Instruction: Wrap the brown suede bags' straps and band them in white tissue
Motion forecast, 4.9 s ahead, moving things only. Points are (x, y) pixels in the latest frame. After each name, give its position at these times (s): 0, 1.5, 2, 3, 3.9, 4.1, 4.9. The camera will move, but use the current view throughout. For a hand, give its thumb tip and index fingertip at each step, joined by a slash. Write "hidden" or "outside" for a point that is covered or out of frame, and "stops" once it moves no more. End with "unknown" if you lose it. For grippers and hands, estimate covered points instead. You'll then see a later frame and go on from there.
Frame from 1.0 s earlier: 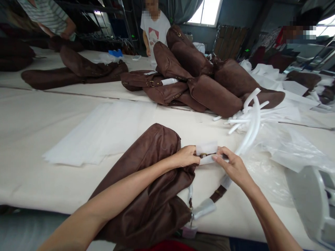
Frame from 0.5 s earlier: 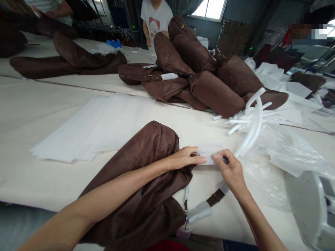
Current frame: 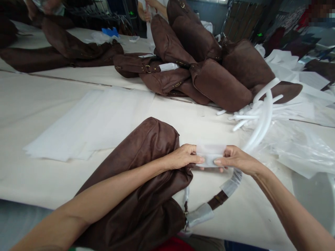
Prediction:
brown suede shoulder bag: (140, 187) (156, 140) (157, 135) (140, 171) (146, 161) stops
small white tissue wrap: (210, 155) (202, 151) (203, 151) (206, 155) (204, 154) (203, 154) (201, 156)
piece of clear tape: hidden hidden outside (297, 242) (205, 161) (204, 161) hidden
left hand: (209, 163)/(208, 162) (210, 159)/(200, 156) (209, 158)/(199, 158) (208, 162)/(202, 160) (205, 157)/(198, 158) (206, 157)/(197, 159) (206, 155)/(205, 150)
right hand: (215, 163)/(212, 162) outside outside (307, 249)/(303, 250) (207, 160)/(203, 167) (206, 163)/(201, 166) (200, 158)/(200, 158)

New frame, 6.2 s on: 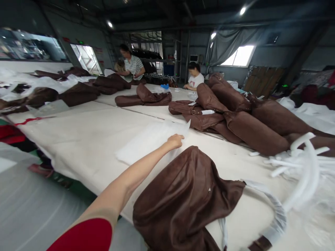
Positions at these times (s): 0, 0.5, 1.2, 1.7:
brown suede shoulder bag: (186, 201) (196, 194) (211, 184) (214, 184)
small white tissue wrap: (255, 185) (246, 166) (235, 142) (211, 136)
left hand: (186, 141)/(184, 138) (154, 143)/(154, 136) (187, 149)/(186, 140) (176, 175)/(172, 171)

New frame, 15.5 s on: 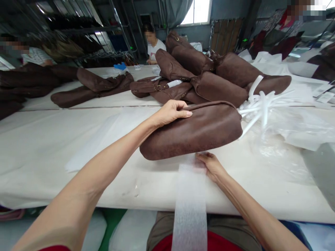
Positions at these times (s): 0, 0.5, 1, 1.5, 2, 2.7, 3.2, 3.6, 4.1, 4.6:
brown suede shoulder bag: (193, 130) (194, 152) (193, 148) (196, 148) (200, 148) (200, 150) (198, 148) (195, 146) (199, 148) (197, 148)
long white tissue band: (192, 199) (201, 213) stops
left hand: (193, 116)/(185, 117) (194, 162)/(199, 155) (189, 188)/(191, 181) (183, 158)/(184, 153) (174, 159)/(176, 154) (160, 157)/(164, 160) (153, 159)/(162, 160) (195, 161)/(200, 145) (180, 154)/(178, 138) (180, 152)/(176, 135)

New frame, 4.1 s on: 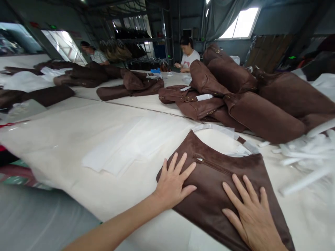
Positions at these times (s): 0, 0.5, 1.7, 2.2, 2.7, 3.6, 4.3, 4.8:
brown suede shoulder bag: (222, 190) (221, 192) (212, 184) (214, 191) (219, 184) (220, 183) (204, 181) (210, 179)
long white tissue sheet: hidden hidden (153, 133) outside (239, 241) (231, 228) (235, 232) (232, 230)
left hand: (195, 188)/(197, 165) (197, 188)/(196, 162) (200, 193)/(205, 180) (199, 209)/(216, 196) (207, 198)/(220, 190) (209, 198)/(214, 197) (194, 201)/(212, 201) unknown
right hand: (226, 204)/(221, 184) (228, 205)/(223, 186) (166, 126)/(166, 122) outside (217, 246)/(219, 248) outside outside outside

